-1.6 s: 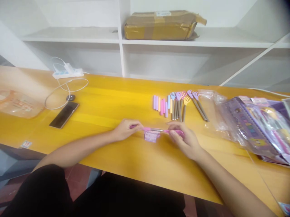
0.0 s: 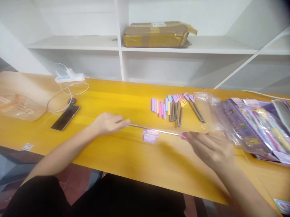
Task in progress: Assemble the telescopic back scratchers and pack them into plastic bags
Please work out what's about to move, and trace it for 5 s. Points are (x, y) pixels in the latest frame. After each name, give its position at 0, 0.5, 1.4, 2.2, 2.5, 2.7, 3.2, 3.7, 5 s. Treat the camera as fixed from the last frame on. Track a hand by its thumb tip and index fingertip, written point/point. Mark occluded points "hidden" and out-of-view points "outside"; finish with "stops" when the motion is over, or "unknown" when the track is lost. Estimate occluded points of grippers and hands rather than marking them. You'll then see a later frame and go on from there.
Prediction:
pink telescopic back scratcher: (156, 131) (174, 124) (174, 122) (173, 123) (173, 124) (174, 124) (167, 123) (151, 132) (152, 134)
left hand: (123, 123)/(125, 121) (108, 116)/(108, 114) (111, 115)/(113, 112) (108, 115)/(112, 113) (107, 116)/(112, 113) (108, 117)/(112, 114) (119, 120)/(125, 117) (137, 130)/(143, 129) (139, 133)/(144, 130)

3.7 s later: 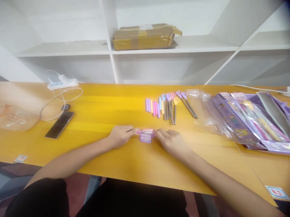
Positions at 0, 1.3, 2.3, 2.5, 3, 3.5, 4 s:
pink telescopic back scratcher: (147, 133) (148, 134) (147, 134) (147, 134) (146, 133) (165, 121) (168, 120)
left hand: (133, 131)/(139, 130) (135, 134)/(139, 131) (137, 135)/(137, 132) (135, 133)/(136, 131) (131, 132)/(126, 131) (100, 115)/(96, 117) (106, 117)/(105, 115)
right hand: (162, 134)/(155, 132) (159, 135)/(156, 134) (157, 136)/(155, 135) (158, 136)/(155, 134) (161, 135)/(156, 133) (233, 128)/(226, 125) (232, 127)/(230, 124)

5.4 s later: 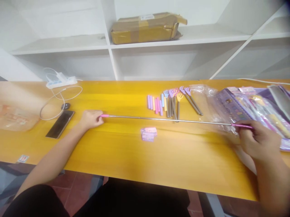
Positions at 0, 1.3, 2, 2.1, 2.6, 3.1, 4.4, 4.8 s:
pink telescopic back scratcher: (171, 120) (144, 130) (146, 133) (147, 133) (147, 134) (147, 135) (159, 116) (166, 117)
left hand: (99, 118)/(98, 119) (121, 130)/(122, 132) (137, 136)/(127, 135) (137, 135)/(127, 135) (137, 136)/(128, 135) (137, 136)/(129, 135) (105, 117)/(95, 118) (102, 115)/(93, 116)
right hand: (240, 128)/(234, 125) (166, 132)/(163, 131) (157, 135)/(160, 137) (157, 134)/(161, 137) (156, 136)/(160, 138) (157, 137)/(159, 139) (222, 118)/(215, 118) (245, 120)/(243, 117)

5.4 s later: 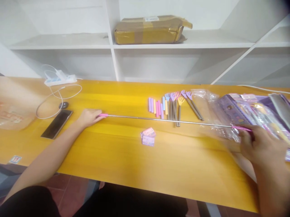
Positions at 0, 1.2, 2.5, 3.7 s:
pink telescopic back scratcher: (171, 121) (169, 120) (149, 127) (150, 133)
left hand: (106, 117)/(98, 118) (106, 117)/(100, 118) (138, 130)/(139, 127) (139, 134)/(135, 131)
right hand: (238, 130)/(239, 126) (238, 129)/(234, 125) (161, 129)/(160, 128) (159, 134)/(160, 137)

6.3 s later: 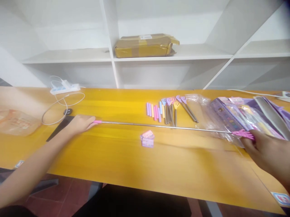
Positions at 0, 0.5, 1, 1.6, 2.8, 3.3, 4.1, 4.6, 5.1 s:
pink telescopic back scratcher: (168, 127) (168, 128) (161, 125) (146, 127) (149, 126) (149, 125) (147, 122) (146, 132) (153, 125)
clear plastic bag: hidden hidden hidden hidden hidden hidden (214, 114) (161, 127) (164, 123)
left hand: (98, 123)/(91, 124) (96, 126)/(88, 127) (117, 128)/(111, 128) (138, 131)/(135, 132) (139, 130)/(136, 130) (139, 128)/(136, 130) (138, 126)/(139, 124) (151, 142)/(152, 136) (147, 138)/(150, 144)

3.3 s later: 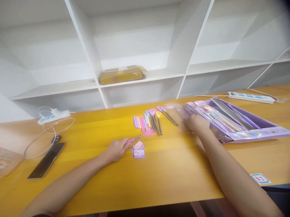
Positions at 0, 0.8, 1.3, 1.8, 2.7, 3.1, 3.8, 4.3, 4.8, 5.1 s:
pink telescopic back scratcher: (138, 137) (136, 135) (134, 144) (140, 136) (147, 141) (150, 143) (150, 146) (146, 146) (141, 140) (136, 143)
clear plastic bag: hidden (188, 118) (145, 136) (148, 132) (118, 130) (125, 141) (126, 140) (125, 142) (122, 138) (124, 140)
left hand: (129, 142)/(128, 145) (128, 140)/(130, 138) (139, 152)/(142, 147) (136, 149)/(141, 156) (118, 129)/(119, 133) (133, 141)/(131, 139) (132, 140)/(132, 139) (137, 146)/(138, 143) (130, 138)/(131, 139) (133, 142)/(136, 142)

